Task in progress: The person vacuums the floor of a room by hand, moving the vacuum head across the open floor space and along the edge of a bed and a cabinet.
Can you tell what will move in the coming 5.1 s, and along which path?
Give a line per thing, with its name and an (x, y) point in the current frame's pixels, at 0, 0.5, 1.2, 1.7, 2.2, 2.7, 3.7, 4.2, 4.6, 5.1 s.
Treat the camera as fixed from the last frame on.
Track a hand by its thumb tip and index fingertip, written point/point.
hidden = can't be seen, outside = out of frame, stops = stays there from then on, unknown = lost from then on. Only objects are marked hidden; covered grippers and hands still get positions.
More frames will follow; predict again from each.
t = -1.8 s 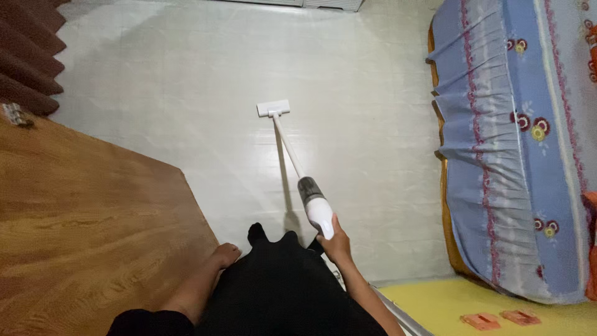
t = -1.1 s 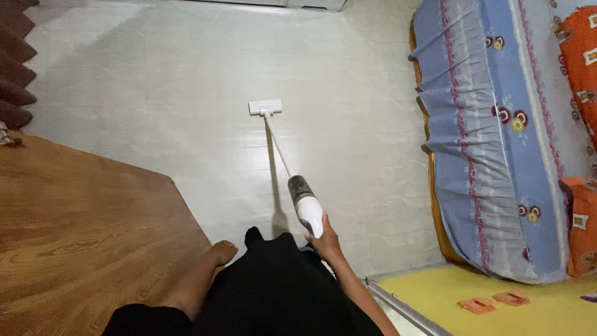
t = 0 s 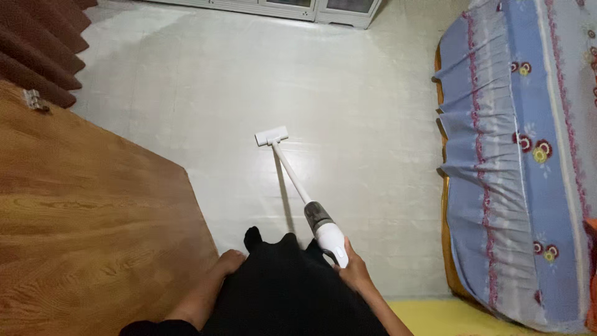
white stick vacuum cleaner: (313, 209) (322, 195) (336, 207) (325, 183) (329, 210) (349, 222) (364, 197) (376, 218) (374, 187) (379, 191)
left hand: (246, 253)/(245, 257) (259, 259)/(256, 262) (260, 248)/(256, 257) (244, 248)/(238, 254) (240, 244)/(237, 246) (266, 241)/(260, 246) (292, 230)/(285, 232) (287, 219)/(279, 220) (283, 210)/(276, 211) (282, 217)/(274, 217)
right hand: (333, 265)/(348, 234) (344, 246)/(357, 217) (342, 266)/(363, 244) (323, 236)/(346, 220) (328, 266)/(354, 247) (358, 281)/(381, 260) (380, 252)/(396, 230) (387, 267)/(406, 252) (378, 241)/(399, 224) (384, 245)/(405, 228)

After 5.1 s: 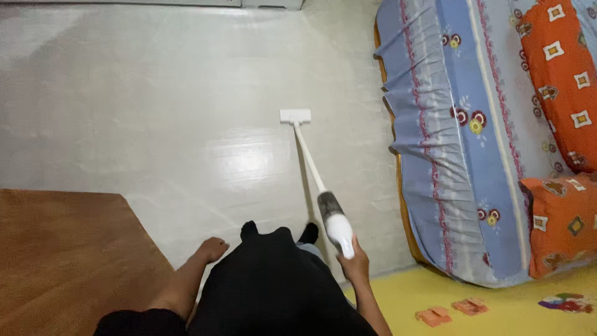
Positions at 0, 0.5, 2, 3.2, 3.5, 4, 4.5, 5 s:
white stick vacuum cleaner: (326, 199) (345, 216) (340, 189) (361, 240) (362, 197) (372, 194) (387, 205) (383, 198)
left hand: (232, 242)/(225, 240) (255, 238)/(249, 239) (258, 241)/(253, 244) (263, 237)/(255, 246) (264, 239)/(259, 244) (283, 235)/(275, 238) (294, 230)/(287, 233) (293, 224)/(289, 226)
right hand: (337, 254)/(355, 232) (361, 274)/(375, 252) (357, 243)/(370, 216) (370, 309)/(390, 288) (368, 251)/(385, 234) (380, 247)/(397, 229) (400, 260)/(416, 241) (397, 253)/(410, 233)

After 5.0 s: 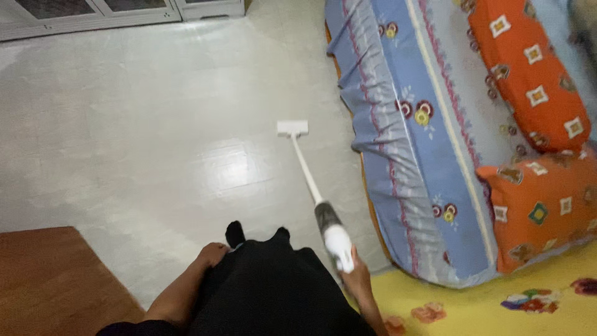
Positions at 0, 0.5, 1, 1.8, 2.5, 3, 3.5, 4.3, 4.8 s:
white stick vacuum cleaner: (324, 209) (317, 194) (325, 212) (326, 191) (334, 192) (341, 210) (359, 212) (357, 245) (358, 254)
left hand: (232, 245)/(231, 247) (233, 243)/(229, 246) (228, 246)/(222, 247) (229, 243)/(224, 249) (220, 246)/(216, 249) (228, 243)/(224, 246) (250, 256)/(248, 248) (241, 245)/(236, 249) (230, 254)/(223, 252)
right hand: (339, 266)/(353, 244) (334, 248)/(348, 222) (336, 274)/(354, 250) (334, 246)/(353, 225) (335, 243)/(356, 228) (340, 264)/(362, 248) (366, 272)/(385, 250) (357, 310)/(379, 294) (355, 322)/(379, 305)

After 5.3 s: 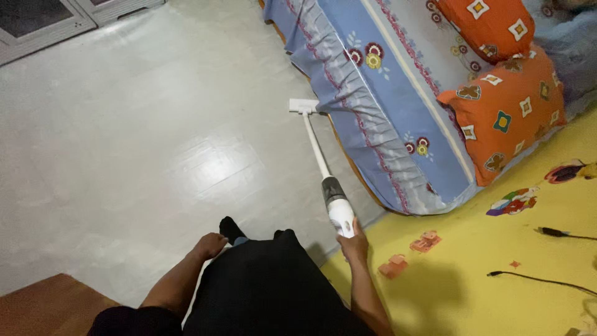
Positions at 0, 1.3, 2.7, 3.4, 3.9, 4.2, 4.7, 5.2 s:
white stick vacuum cleaner: (330, 184) (321, 195) (308, 223) (299, 230) (291, 224) (306, 263) (301, 228) (299, 219)
left hand: (231, 236)/(226, 241) (233, 255)/(230, 260) (206, 287)/(202, 286) (208, 284)/(208, 289) (210, 282)/(208, 288) (212, 281)/(212, 283) (210, 285)/(208, 285) (205, 290)/(204, 293)
right hand: (338, 239)/(356, 219) (326, 250)/(348, 228) (325, 283)/(340, 255) (322, 291)/(334, 258) (318, 285)/(328, 255) (327, 323)/(341, 293) (318, 286)/(333, 262) (310, 275)/(329, 250)

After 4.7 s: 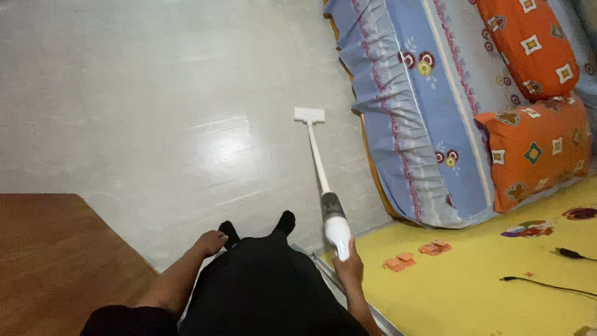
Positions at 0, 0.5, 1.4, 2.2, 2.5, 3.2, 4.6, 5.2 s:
white stick vacuum cleaner: (329, 200) (330, 190) (309, 212) (307, 237) (287, 196) (289, 199) (292, 199) (275, 197)
left hand: (230, 235)/(226, 236) (225, 239)/(221, 243) (225, 236)/(222, 239) (205, 245)/(202, 248) (211, 248)/(207, 252) (211, 251)/(205, 253) (213, 250)/(210, 258) (207, 254)/(206, 262)
right hand: (336, 256)/(354, 238) (332, 244)/(353, 225) (332, 273)/(345, 244) (335, 290)/(345, 268) (310, 252)/(324, 224) (314, 256)/(325, 232) (309, 254)/(327, 232) (299, 249)/(313, 221)

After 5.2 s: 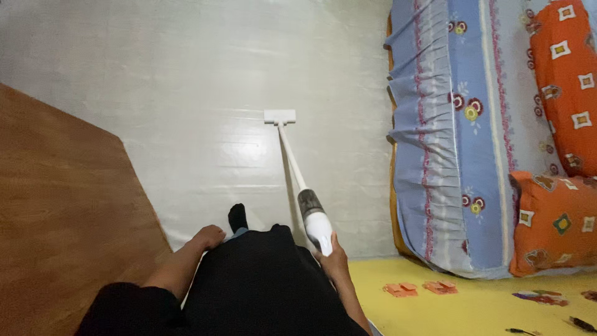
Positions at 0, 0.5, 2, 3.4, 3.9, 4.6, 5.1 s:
white stick vacuum cleaner: (307, 197) (303, 211) (255, 203) (285, 210) (267, 199) (231, 194) (226, 215)
left hand: (227, 232)/(223, 240) (227, 240)/(224, 245) (184, 240)/(180, 246) (209, 242)/(207, 246) (206, 245)/(204, 253) (181, 251)/(179, 261) (165, 254)/(159, 259)
right hand: (316, 254)/(336, 232) (319, 267)/(334, 245) (262, 264)/(285, 238) (298, 270)/(317, 244) (286, 254)/(304, 225) (249, 254)/(269, 224) (251, 275)/(267, 241)

